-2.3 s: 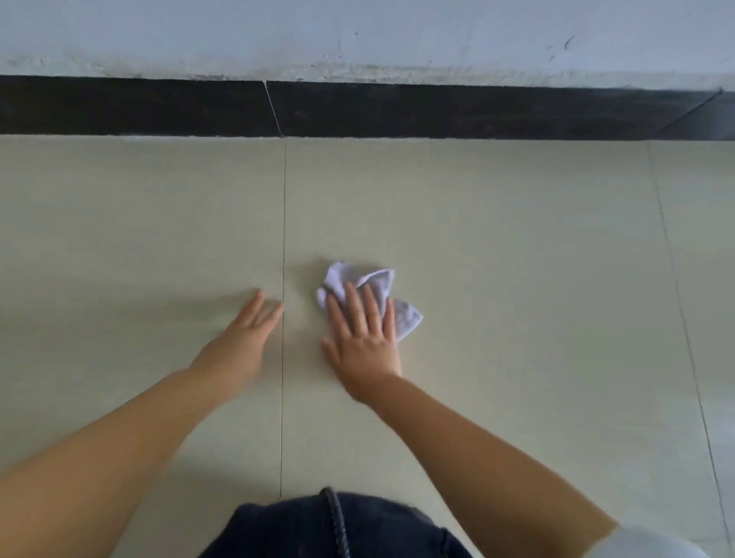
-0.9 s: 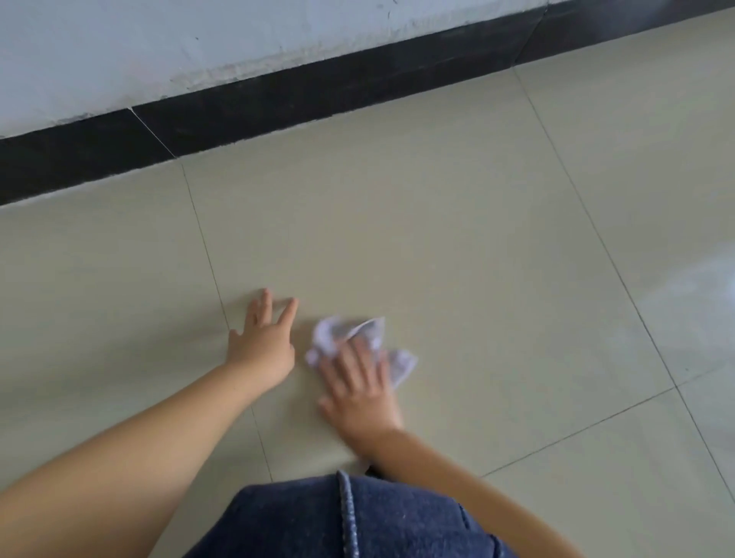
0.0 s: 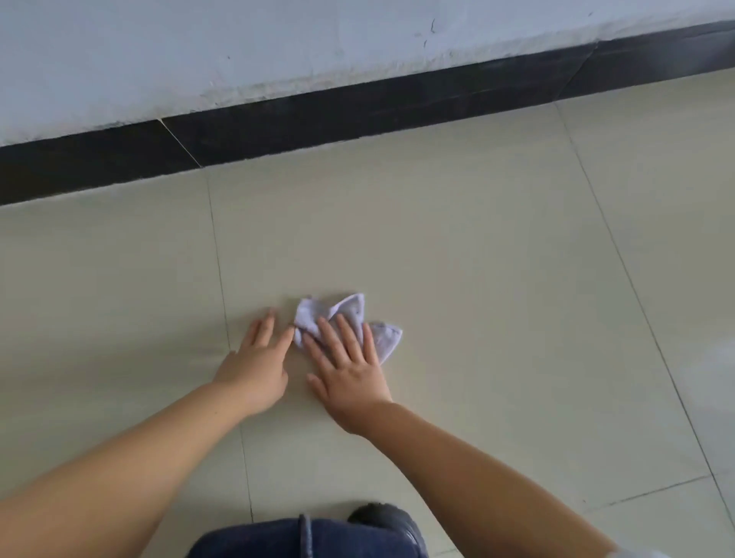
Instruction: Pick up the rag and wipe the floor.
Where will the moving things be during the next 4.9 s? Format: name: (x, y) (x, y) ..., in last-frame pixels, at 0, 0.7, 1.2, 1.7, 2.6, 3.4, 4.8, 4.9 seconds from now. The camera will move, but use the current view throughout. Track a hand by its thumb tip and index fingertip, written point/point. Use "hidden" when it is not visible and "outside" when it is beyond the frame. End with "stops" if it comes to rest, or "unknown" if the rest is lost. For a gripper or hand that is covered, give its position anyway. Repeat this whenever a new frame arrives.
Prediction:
pale lavender rag: (345, 327) (343, 280) (526, 247) (475, 164) (406, 250) (341, 209) (445, 276) (444, 309)
left hand: (280, 362)/(290, 316) (271, 359)/(292, 312) (283, 338)/(291, 310) (314, 330)/(292, 283) (281, 332)/(289, 285) (281, 300)/(259, 268) (390, 289)/(366, 260) (387, 299)/(368, 266)
right hand: (315, 372)/(315, 339) (304, 316)/(312, 288) (483, 234)/(507, 221) (444, 177)/(453, 151) (371, 289)/(393, 257) (337, 247)/(320, 214) (445, 306)/(423, 280) (453, 345)/(426, 323)

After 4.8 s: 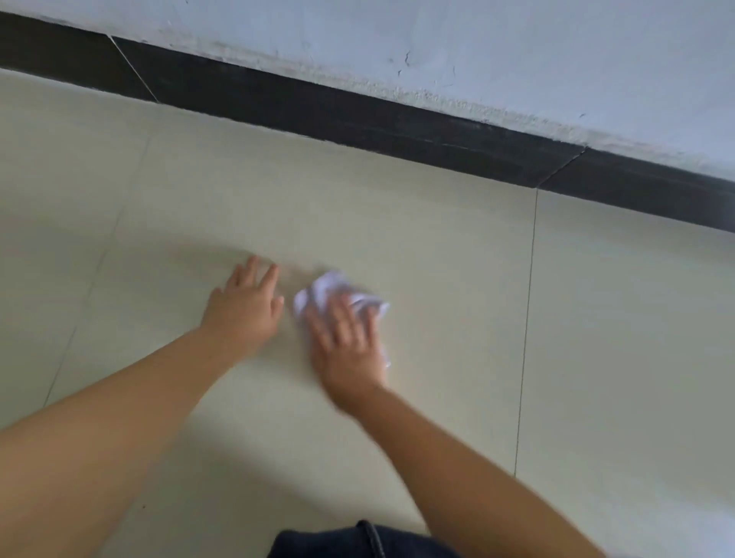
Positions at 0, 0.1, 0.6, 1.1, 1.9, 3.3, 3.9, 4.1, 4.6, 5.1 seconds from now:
pale lavender rag: (341, 309) (325, 342) (413, 352) (598, 412) (642, 433) (531, 242) (649, 259) (549, 254) (558, 336) (687, 413)
left hand: (279, 299)/(273, 261) (270, 307)/(269, 267) (312, 327)/(314, 304) (316, 338)/(312, 300) (392, 391)/(362, 330) (445, 370)/(438, 287) (442, 373)/(443, 289) (442, 373)/(441, 289) (442, 362)/(440, 285) (429, 379)/(424, 316)
right hand: (324, 339)/(320, 305) (311, 382)/(301, 348) (380, 373)/(390, 334) (572, 426)/(583, 391) (596, 421)/(627, 401) (501, 248)/(515, 218) (618, 252)/(635, 236) (521, 263)/(529, 233) (527, 340)/(540, 309) (650, 406)/(670, 386)

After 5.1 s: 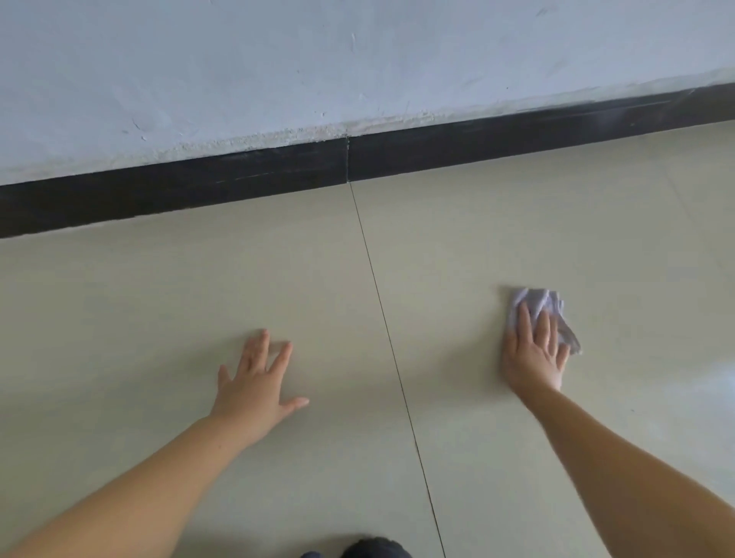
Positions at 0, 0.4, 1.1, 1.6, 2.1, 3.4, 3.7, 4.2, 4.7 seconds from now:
pale lavender rag: (542, 320) (382, 364) (400, 360) (398, 352) (406, 250) (386, 237) (544, 201) (444, 318) (643, 265)
left hand: (308, 393)/(288, 337) (299, 403)/(285, 360) (310, 343)/(302, 297) (339, 313)/(306, 254) (336, 320)/(304, 259) (429, 369)/(383, 321) (446, 357)/(407, 315) (418, 378)/(393, 344) (418, 382)/(398, 342)
right hand: (513, 328)/(525, 302) (367, 402)/(361, 375) (399, 390)/(379, 349) (385, 393)/(379, 350) (380, 273)/(381, 243) (368, 265)/(359, 234) (528, 217)/(523, 191) (443, 359)/(418, 327) (603, 270)/(614, 253)

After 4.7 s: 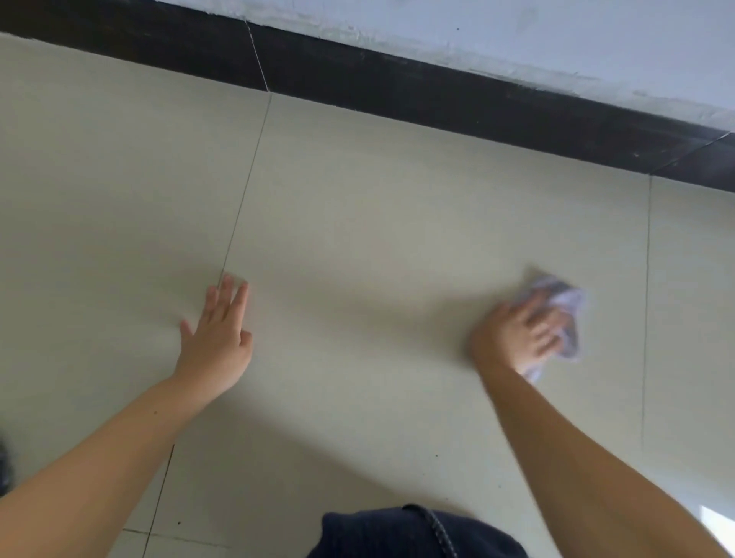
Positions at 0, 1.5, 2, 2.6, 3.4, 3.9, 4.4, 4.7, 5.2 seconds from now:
pale lavender rag: (551, 319) outside (676, 352) (526, 282) (537, 220) (537, 213) outside (638, 276) outside
left hand: (237, 327)/(240, 280) (399, 361)/(413, 311) (401, 362)/(407, 317) (416, 357)/(422, 316) (478, 320)/(445, 245) (506, 332)/(488, 248) stops
right hand: (504, 305)/(533, 293) (715, 440)/outside (647, 361)/(654, 327) (509, 300)/(499, 265) (522, 244)/(511, 208) (509, 230)/(511, 197) outside (604, 282)/(613, 253) (706, 344)/(730, 331)

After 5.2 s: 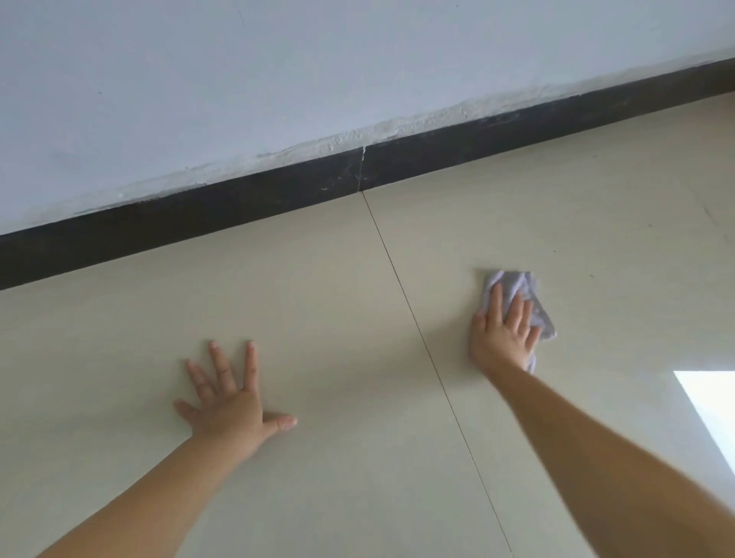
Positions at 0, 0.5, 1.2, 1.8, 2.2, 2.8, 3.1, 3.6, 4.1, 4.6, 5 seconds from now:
pale lavender rag: (516, 308) (433, 380) (207, 523) (337, 497) hidden hidden hidden hidden hidden hidden hidden
left hand: (300, 412)/(247, 341) (214, 447)/(205, 392) (122, 523)/(105, 469) (102, 532)/(104, 467) unknown
right hand: (480, 311)/(496, 285) (422, 438)/(410, 374) (251, 535)/(166, 544) (371, 540)/(318, 468) unknown

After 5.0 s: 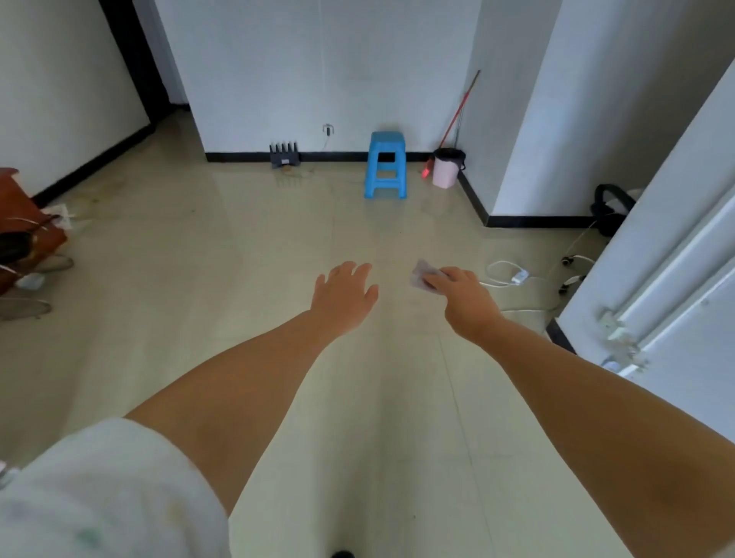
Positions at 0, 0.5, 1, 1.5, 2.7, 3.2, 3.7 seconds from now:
pale lavender rag: (427, 277) (425, 190) (411, 141) (418, 125) (405, 98) (395, 122) (393, 138)
left hand: (372, 282)/(366, 261) (396, 195)/(392, 188) (387, 146)/(383, 143) (397, 122)/(395, 121) (392, 95)/(390, 95) (384, 120)/(382, 121) (383, 141)/(381, 140)
right hand: (458, 300)/(426, 274) (445, 203)/(426, 190) (424, 149)/(412, 142) (428, 131)/(418, 127) (413, 101)/(405, 98) (400, 123)/(394, 122) (391, 138)/(390, 142)

